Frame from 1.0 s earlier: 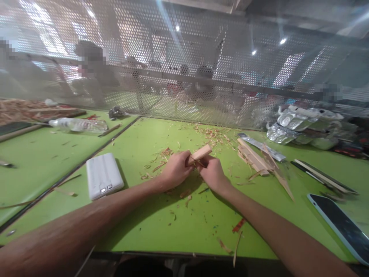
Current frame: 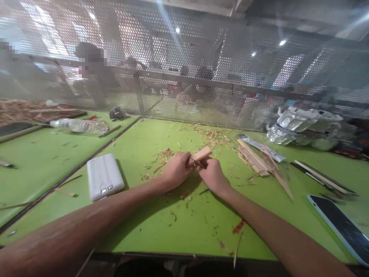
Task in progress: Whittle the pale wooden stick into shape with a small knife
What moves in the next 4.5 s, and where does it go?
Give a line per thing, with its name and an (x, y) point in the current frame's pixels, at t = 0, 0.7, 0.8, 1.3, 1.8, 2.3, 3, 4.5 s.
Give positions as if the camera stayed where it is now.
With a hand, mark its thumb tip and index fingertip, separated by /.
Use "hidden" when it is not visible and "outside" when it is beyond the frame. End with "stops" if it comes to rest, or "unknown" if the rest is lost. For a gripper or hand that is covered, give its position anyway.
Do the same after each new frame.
pale wooden stick: (195, 158) (196, 160) (195, 160) (195, 158) (195, 157) (195, 158) (186, 149) (189, 153)
small carving knife: (200, 164) (201, 165) (201, 164) (202, 163) (201, 163) (201, 163) (199, 155) (207, 155)
left hand: (189, 164)/(188, 165) (191, 164)/(189, 165) (190, 164)/(189, 165) (191, 164)/(189, 166) (188, 164)/(188, 165) (189, 164)/(188, 165) (190, 155)/(189, 157) (195, 161)/(194, 156)
right hand: (197, 165)/(193, 165) (195, 166)/(193, 171) (195, 166)/(192, 171) (197, 162)/(194, 162) (197, 163)/(193, 164) (197, 164)/(193, 164) (195, 157)/(197, 160) (195, 155)/(198, 161)

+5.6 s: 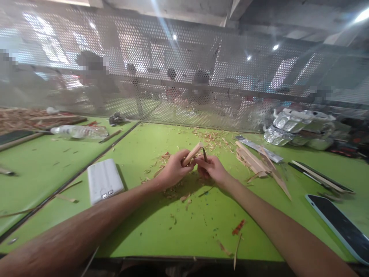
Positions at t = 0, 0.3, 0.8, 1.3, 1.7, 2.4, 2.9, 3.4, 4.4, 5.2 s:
small carving knife: (205, 157) (207, 153) (209, 153) (208, 153) (203, 156) (203, 156) (205, 158) (200, 160) stops

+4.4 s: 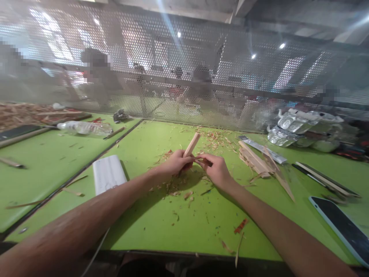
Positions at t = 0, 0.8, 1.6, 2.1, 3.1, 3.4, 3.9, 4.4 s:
pale wooden stick: (189, 152) (188, 152) (189, 153) (189, 153) (190, 151) (192, 152) (195, 155) (194, 160)
small carving knife: (201, 158) (202, 158) (202, 157) (203, 157) (216, 151) (211, 154) (204, 152) (200, 157)
left hand: (197, 160)/(193, 165) (198, 158)/(193, 166) (200, 160)/(196, 165) (199, 160)/(195, 165) (197, 155)/(195, 162) (199, 158)/(194, 165) (203, 168)/(198, 164) (206, 172)/(203, 169)
right hand: (196, 161)/(194, 161) (198, 160)/(195, 161) (196, 160)/(197, 161) (196, 160)/(199, 162) (208, 148)/(210, 154) (204, 151)/(205, 159) (206, 154)/(204, 160) (204, 160)/(204, 162)

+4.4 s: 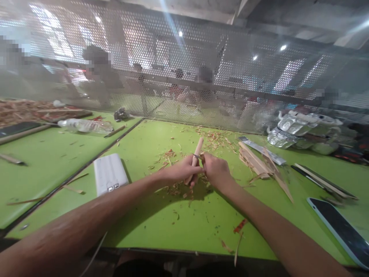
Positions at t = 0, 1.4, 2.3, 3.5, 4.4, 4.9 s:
pale wooden stick: (195, 160) (197, 161) (196, 159) (197, 165) (194, 164) (195, 169)
small carving knife: (200, 157) (203, 156) (197, 164) (209, 152) (204, 155) (207, 155)
left hand: (206, 172)/(204, 169) (204, 170)/(200, 165) (208, 166)/(197, 164) (213, 174)/(202, 172) (205, 169)/(201, 168) (200, 174)/(197, 174)
right hand: (204, 160)/(204, 162) (206, 158)/(207, 161) (204, 159)/(204, 161) (221, 153)/(219, 154) (208, 154)/(208, 158) (214, 152)/(212, 155)

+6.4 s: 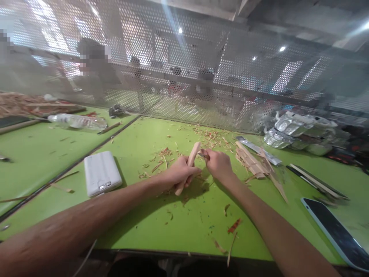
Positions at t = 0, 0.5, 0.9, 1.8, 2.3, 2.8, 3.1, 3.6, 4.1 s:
pale wooden stick: (189, 165) (192, 171) (203, 194) (193, 175) (194, 169) (192, 165) (192, 167) hidden hidden
small carving knife: (204, 155) (200, 161) (215, 150) (206, 155) (213, 149) (199, 162) (202, 160) (206, 154) (205, 154)
left hand: (201, 173)/(195, 169) (201, 174)/(197, 175) (211, 194)/(207, 190) (206, 180)/(202, 175) (203, 175)/(202, 166) (202, 173)/(199, 163) (204, 175)/(201, 165) unknown
right hand: (204, 152)/(203, 158) (203, 159)/(203, 161) (217, 153)/(216, 156) (211, 154)/(209, 157) (212, 151)/(211, 156) (203, 162)/(204, 164) (209, 158)/(207, 161) (213, 153)/(212, 157) (216, 154)/(214, 156)

